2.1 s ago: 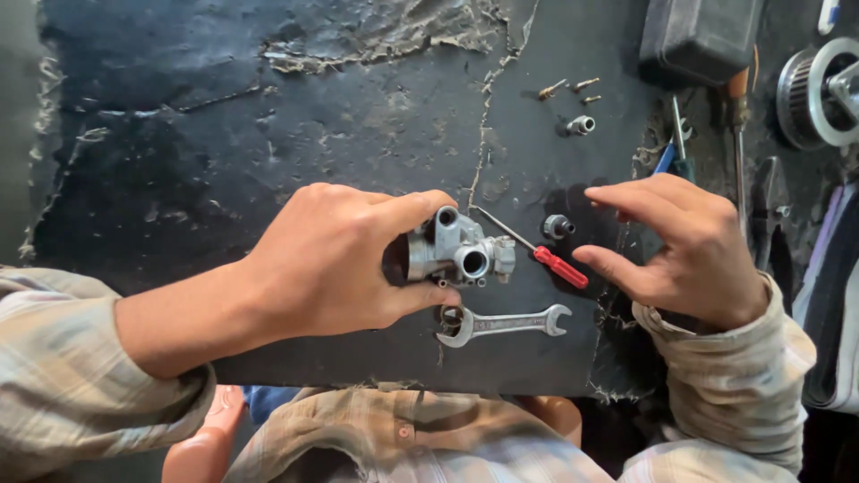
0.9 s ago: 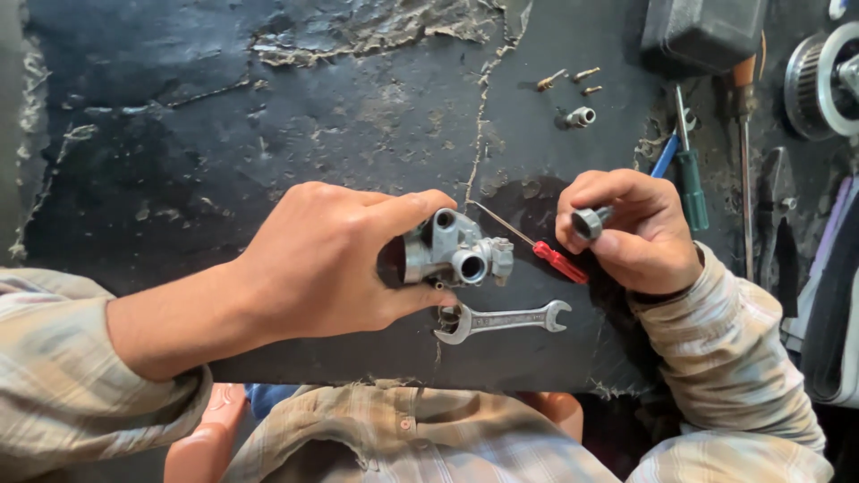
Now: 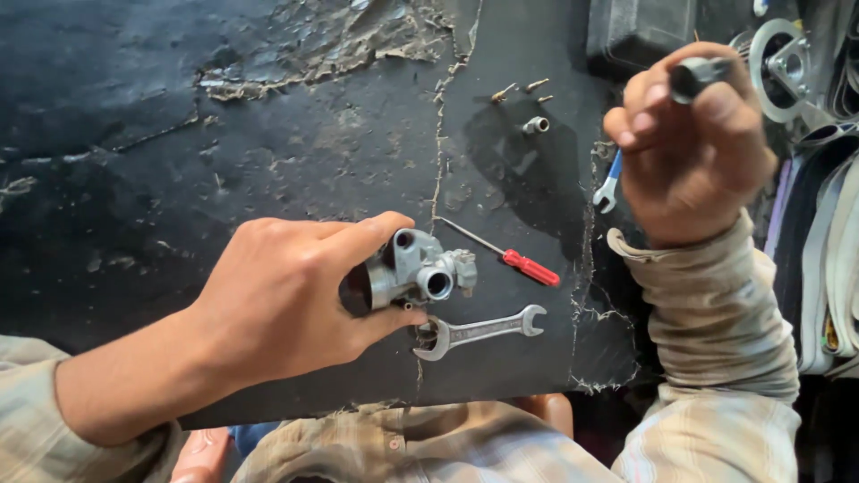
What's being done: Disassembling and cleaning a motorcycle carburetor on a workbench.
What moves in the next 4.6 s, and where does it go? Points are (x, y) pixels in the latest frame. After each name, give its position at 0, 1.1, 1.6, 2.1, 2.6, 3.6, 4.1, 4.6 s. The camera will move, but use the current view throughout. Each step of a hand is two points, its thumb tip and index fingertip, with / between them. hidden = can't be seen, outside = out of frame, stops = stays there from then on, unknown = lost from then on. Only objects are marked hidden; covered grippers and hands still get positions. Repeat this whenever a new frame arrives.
silver carburetor body: (409, 271) (402, 272) (402, 272) (400, 272) (397, 275) (376, 269) (383, 262) (387, 263)
round carburetor cap with black tip: (695, 78) (446, 288) (448, 288) (443, 288) (446, 290) (432, 276) (421, 264) (426, 264)
left hand: (410, 321)/(410, 240) (411, 323)/(403, 227) (412, 324)/(405, 232) (410, 323)/(402, 229) (408, 323)/(404, 233) (379, 284)/(370, 234) (363, 276)/(365, 257) (371, 273)/(363, 262)
right hand: (716, 105)/(692, 91) (445, 302)/(444, 256) (449, 307)/(440, 259) (441, 322)/(437, 249) (439, 313)/(436, 256) (430, 291)/(441, 244) (416, 280)/(431, 248) (415, 298)/(428, 245)

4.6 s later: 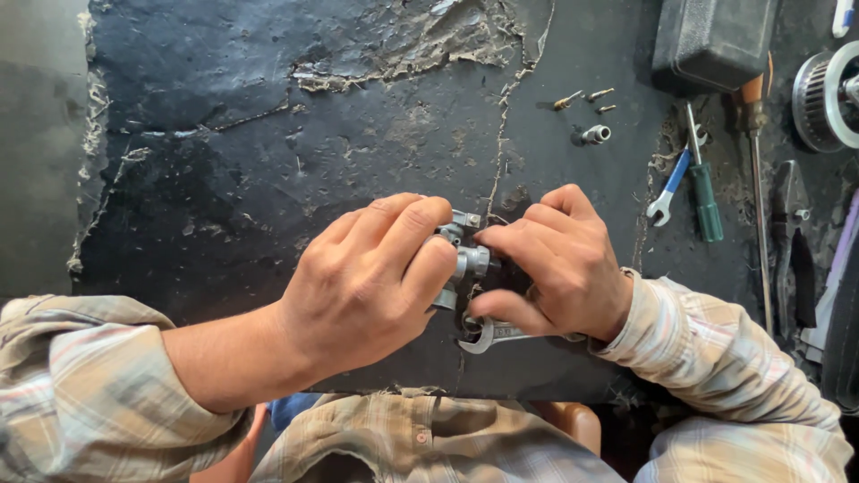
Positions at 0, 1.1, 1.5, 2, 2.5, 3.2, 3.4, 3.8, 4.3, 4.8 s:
round carburetor cap with black tip: (483, 262) (481, 266) (482, 265) (482, 259) (479, 261) (480, 253) (478, 254) (485, 247) (508, 256) (524, 249)
left hand: (434, 265)/(430, 254) (438, 272)/(434, 257) (437, 269)/(433, 258) (443, 266)/(437, 261) (440, 268)/(436, 257) (434, 263)/(437, 249) (429, 265)/(437, 247) (433, 262)/(443, 250) (477, 286)/(438, 244) (480, 277)/(458, 204)
right hand: (469, 294)/(487, 243) (470, 279)/(490, 244) (470, 285)/(487, 245) (475, 285)/(477, 249) (466, 267)/(487, 233) (470, 277)/(487, 226) (469, 258)/(487, 222) (467, 267)/(487, 224) (562, 261)/(615, 213) (606, 160)/(640, 129)

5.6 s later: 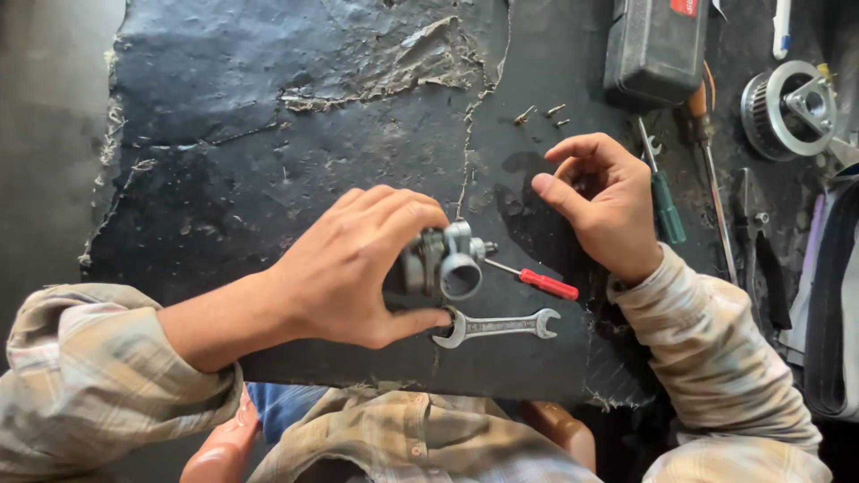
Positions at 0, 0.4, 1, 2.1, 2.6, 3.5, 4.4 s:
silver carburetor body: (436, 262) (442, 302) (424, 284) stops
round carburetor cap with black tip: (482, 248) (481, 281) (457, 272) hidden hidden (464, 262) (463, 269)
small silver threaded fitting: (561, 162) (567, 173) hidden (519, 241) (523, 244) hidden hidden
brass plunger with spring: (523, 115) (523, 115) hidden (451, 297) (447, 286) (444, 288) (443, 297)
left hand: (433, 317)/(437, 226) (442, 356)/(450, 282) (411, 333)/(412, 235) (438, 327)/(403, 246) (440, 326)/(399, 248) (442, 330)/(399, 250) (436, 335)/(401, 258)
right hand: (541, 182)/(550, 158) (521, 154)/(540, 132) (528, 141)/(534, 137) (457, 302)/(447, 263) (463, 294)/(456, 267) (473, 295)/(448, 286) (460, 301)/(438, 292)

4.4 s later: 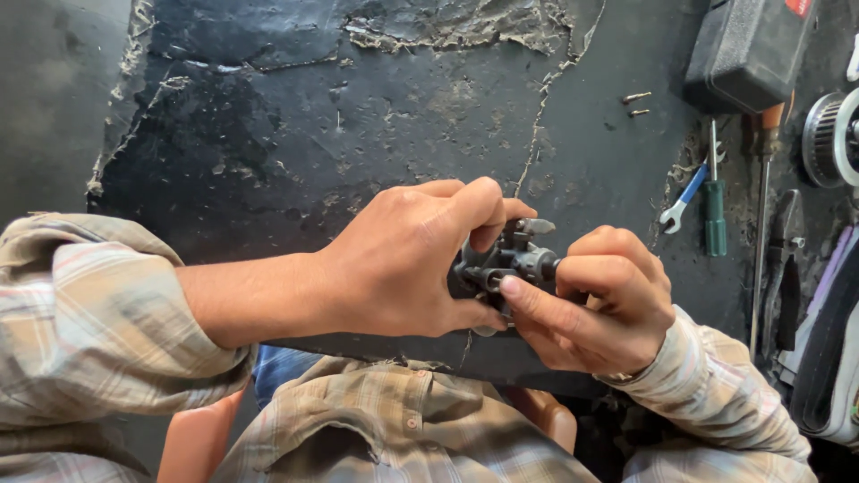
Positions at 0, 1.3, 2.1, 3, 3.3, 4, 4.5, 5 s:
silver carburetor body: (494, 266) (489, 246) (563, 205) (567, 208) (565, 200) (564, 204) (563, 198) (573, 190)
round carburetor cap with black tip: (541, 264) (548, 243) (605, 205) (609, 201) (609, 194) (606, 196) (606, 191) (618, 182)
small silver threaded fitting: hidden (612, 254) (610, 221) (602, 232) (597, 228) (594, 233) (592, 230) (596, 221)
brass plunger with spring: (497, 282) (527, 257) (615, 230) hidden hidden hidden hidden hidden
left hand: (490, 327)/(473, 239) (501, 297)/(525, 204) (556, 257)/(596, 158) (559, 262)/(605, 155) (557, 256)/(610, 149) (550, 254)/(607, 148) (551, 255)/(611, 148) (555, 249)/(626, 137)
right hand: (516, 291)/(506, 284) (650, 255)/(619, 229) (607, 226)/(628, 201) (587, 239)/(617, 214) (580, 235)/(609, 209) (587, 236)/(610, 220) (591, 231)/(611, 215) (576, 233)/(605, 198)

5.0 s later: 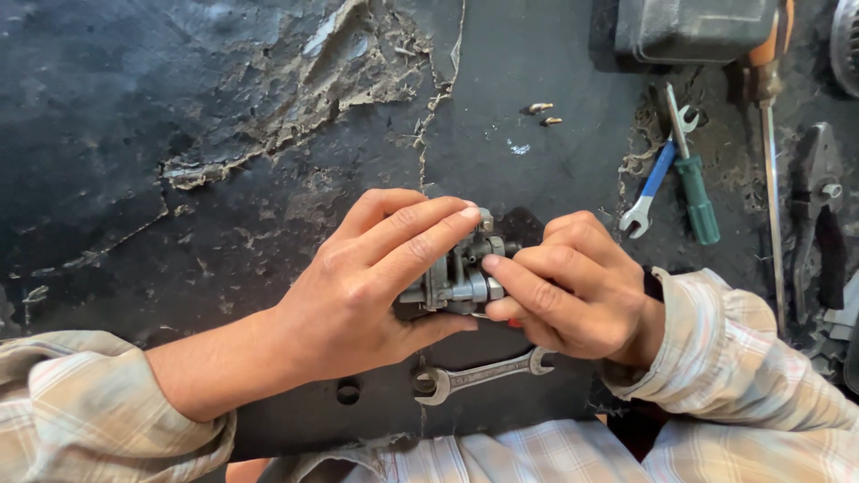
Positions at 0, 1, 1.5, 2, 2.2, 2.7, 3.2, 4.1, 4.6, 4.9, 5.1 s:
silver carburetor body: (448, 271) (441, 280) (436, 268) (433, 262) (433, 261) (437, 257) (445, 266) (448, 268) (455, 275) (462, 286) (444, 285)
small silver threaded fitting: (494, 288) (486, 308) (491, 308) (504, 307) (497, 300) (489, 294) (505, 295) (493, 281) (505, 288) (506, 301) (493, 290)
left hand: (460, 327)/(474, 211) (449, 322)/(481, 227) (431, 273)/(466, 213) (434, 272)/(459, 209) (428, 269)/(463, 205) (430, 265)/(464, 206) (448, 293)/(468, 214) (454, 312)/(475, 224) (468, 333)/(494, 231) (470, 336)/(497, 241) (451, 323)/(465, 235)
right hand: (480, 303)/(493, 265) (492, 327)/(505, 295) (491, 323)/(512, 294) (495, 324)/(517, 271) (488, 316)/(514, 287) (492, 291)/(514, 272) (501, 306)/(515, 280) (487, 303)/(504, 272) (514, 308)/(524, 281) (511, 311)/(524, 284) (561, 291)/(597, 242)

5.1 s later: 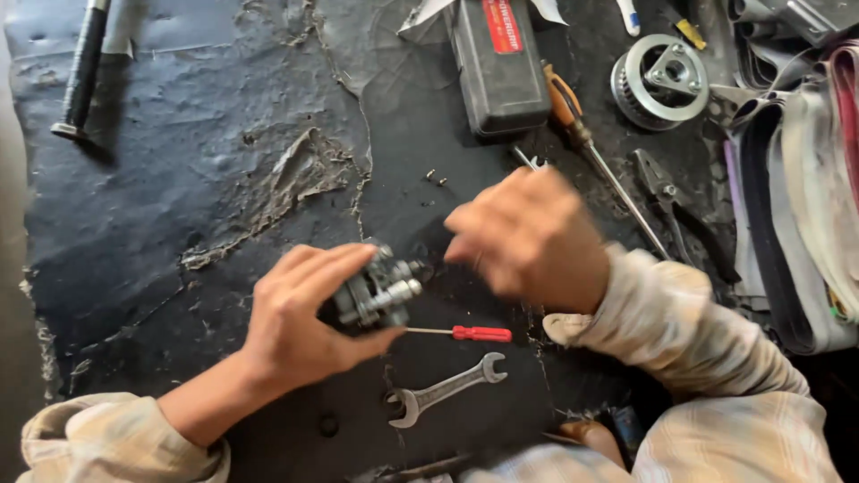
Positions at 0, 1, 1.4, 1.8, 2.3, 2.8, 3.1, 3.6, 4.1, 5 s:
silver carburetor body: (372, 293) (352, 266) (339, 276) (347, 295) (352, 298) (356, 298) (356, 298) (361, 293) (362, 298) (364, 303)
small silver threaded fitting: (409, 288) (391, 256) (380, 264) (383, 280) (386, 283) (389, 284) (389, 283) (393, 284) (390, 290) (394, 294)
silver double open-ended wrench: (447, 388) (447, 388) (426, 404) (418, 334) (407, 326) (546, 296) (507, 271) (447, 295) (420, 292) (458, 298)
small metal ring: (395, 401) (395, 401) (395, 401) (344, 444) (375, 442) stops
left hand: (390, 326)/(373, 250) (372, 287)/(341, 217) (367, 298)/(333, 229) (371, 315)/(347, 255) (376, 319)/(353, 259) (377, 323)/(354, 262) (377, 322)/(354, 261) (382, 324)/(352, 254) (380, 328)/(350, 255) (373, 333)/(358, 251)
right hand: (447, 269)/(453, 226) (640, 225)/(652, 218) (470, 401)/(459, 378) (485, 333)/(484, 331) (462, 327)/(452, 338) (575, 302)/(617, 238) (565, 252)/(531, 200) (478, 297)/(446, 270) (428, 302)/(396, 275) (464, 295)/(447, 271)

